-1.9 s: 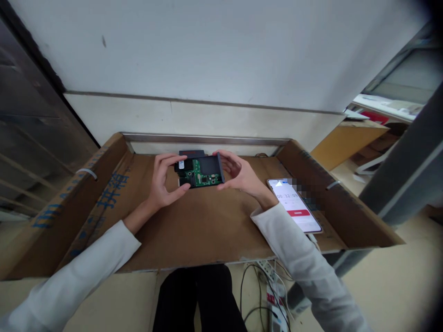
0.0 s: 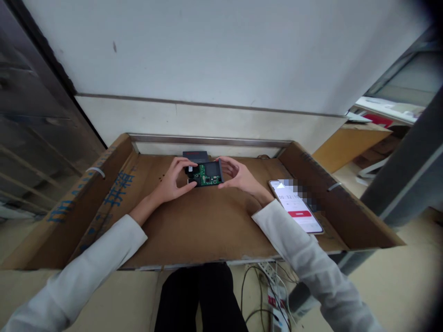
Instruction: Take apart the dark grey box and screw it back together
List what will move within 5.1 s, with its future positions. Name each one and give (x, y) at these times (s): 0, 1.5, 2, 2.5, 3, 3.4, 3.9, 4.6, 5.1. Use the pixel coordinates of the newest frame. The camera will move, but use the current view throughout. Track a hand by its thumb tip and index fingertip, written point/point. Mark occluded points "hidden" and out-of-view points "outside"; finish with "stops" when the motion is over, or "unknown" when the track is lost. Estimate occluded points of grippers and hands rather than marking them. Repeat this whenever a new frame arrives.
dark grey box base: (207, 173) (205, 182) stops
screwdriver with purple and red handle: hidden (235, 167) (238, 151) (233, 157) (223, 168) (222, 169) (222, 168) (230, 163) (226, 168)
left hand: (196, 183)/(197, 166) (164, 188)/(162, 189) (181, 181)/(177, 190) (193, 172)/(183, 179) (192, 171)/(185, 176) (194, 173)/(186, 178) (198, 177)/(188, 179) (198, 181)/(200, 164) (200, 194)/(199, 166)
right hand: (219, 190)/(216, 159) (232, 164)/(237, 166) (233, 154)/(242, 152) (234, 154)/(236, 152) (225, 167)/(229, 163) (221, 170)/(227, 165) (222, 169)/(227, 165) (229, 160)/(240, 151) (219, 171)/(223, 154)

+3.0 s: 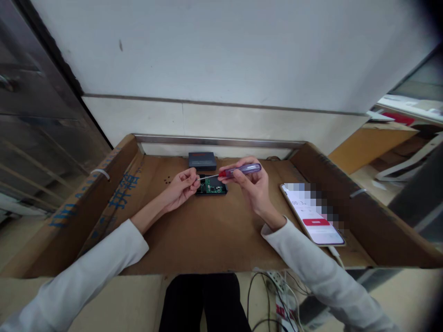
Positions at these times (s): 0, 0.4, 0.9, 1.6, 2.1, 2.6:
screwdriver with purple and red handle: (233, 172) (232, 173) (231, 172) (240, 166) (234, 171) (229, 173)
left hand: (199, 175)/(192, 179) (201, 176)/(192, 181) (205, 180)/(195, 182) (205, 185)/(207, 166) (206, 198)/(205, 168) (207, 196)/(204, 170)
right hand: (235, 171)/(239, 167) (231, 173)/(237, 169) (231, 172)/(236, 168) (239, 163)/(251, 153) (227, 174)/(232, 156) (222, 178)/(223, 160)

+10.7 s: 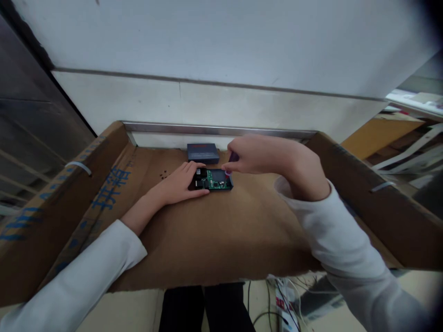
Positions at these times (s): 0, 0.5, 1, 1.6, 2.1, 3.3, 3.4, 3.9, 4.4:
screwdriver with purple and red handle: (230, 167) (230, 170) (231, 166) (230, 169) (257, 122) (249, 163) (248, 164) (239, 168) (240, 167)
right hand: (224, 168)/(236, 170) (221, 157)/(239, 169) (227, 171)/(234, 169) (225, 161)/(239, 174) (279, 113)/(261, 138) (259, 141)/(254, 154) (256, 143)/(252, 155) (235, 155)/(240, 162) (234, 156)/(240, 161)

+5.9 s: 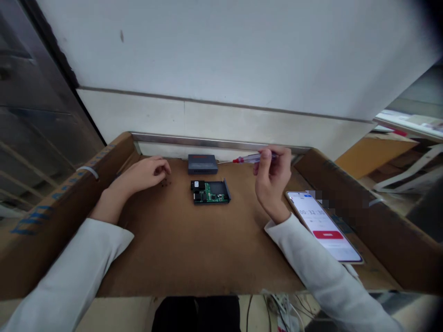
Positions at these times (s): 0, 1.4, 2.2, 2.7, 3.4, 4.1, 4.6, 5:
screwdriver with purple and red handle: (248, 159) (230, 171) (229, 161) (222, 170) (217, 178) (220, 177) (220, 175) (226, 174)
left hand: (163, 172)/(167, 174) (164, 183)/(163, 180) (189, 180)/(187, 184) (189, 183)/(188, 186) (191, 188)/(189, 189) (197, 187)/(195, 185) (198, 185)/(201, 179) (204, 207)/(205, 177)
right hand: (264, 154)/(260, 153) (236, 170)/(233, 167) (245, 157)/(244, 158) (235, 162)/(234, 162) (225, 172)/(224, 171) (224, 177)/(224, 174) (229, 174)/(229, 171) (231, 173)/(231, 170)

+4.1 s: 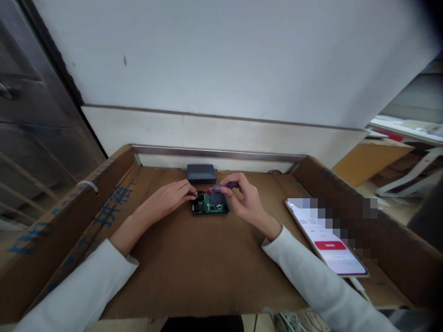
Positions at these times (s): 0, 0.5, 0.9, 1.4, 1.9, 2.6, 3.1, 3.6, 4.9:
screwdriver with purple and red handle: (218, 188) (219, 186) (224, 185) (222, 189) (215, 185) (220, 178) (216, 187) (217, 184) (219, 184)
left hand: (196, 198)/(194, 196) (197, 196)/(200, 189) (203, 219)/(204, 188) (203, 219)/(203, 191) (204, 218)/(203, 193) (204, 206)/(203, 192) (190, 187)/(195, 189) (193, 191)/(196, 191) (194, 196)/(192, 191)
right hand: (222, 188)/(222, 185) (227, 185)/(227, 182) (229, 184)/(229, 182) (224, 188)/(224, 186) (210, 183)/(212, 182) (222, 171)/(226, 174) (212, 182)/(216, 182) (218, 177)/(221, 180) (227, 181)/(226, 182)

